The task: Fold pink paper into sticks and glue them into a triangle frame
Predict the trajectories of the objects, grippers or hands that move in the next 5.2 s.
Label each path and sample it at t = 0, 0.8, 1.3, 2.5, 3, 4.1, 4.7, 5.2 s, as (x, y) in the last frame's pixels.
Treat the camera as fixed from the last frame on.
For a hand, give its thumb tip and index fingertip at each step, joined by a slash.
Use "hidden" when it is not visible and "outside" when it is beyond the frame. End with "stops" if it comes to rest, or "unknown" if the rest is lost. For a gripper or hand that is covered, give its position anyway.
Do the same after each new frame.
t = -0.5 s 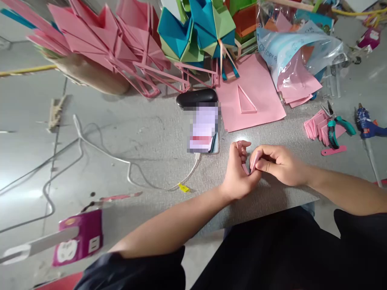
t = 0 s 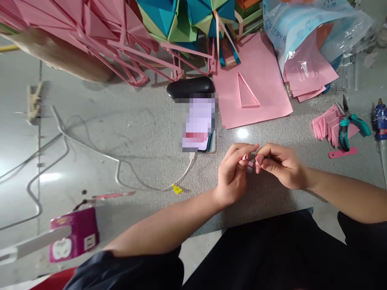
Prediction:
pink folded paper triangle frame: (252, 162) (250, 165) (251, 167) (256, 159) (262, 175) (255, 187) (256, 182) (254, 177)
right hand: (257, 164)/(258, 168) (249, 168)/(252, 175) (251, 167)/(254, 174) (256, 167)/(258, 170) (263, 170)/(255, 161) (261, 156)/(266, 161) (279, 129)/(279, 141) (278, 124)/(278, 133)

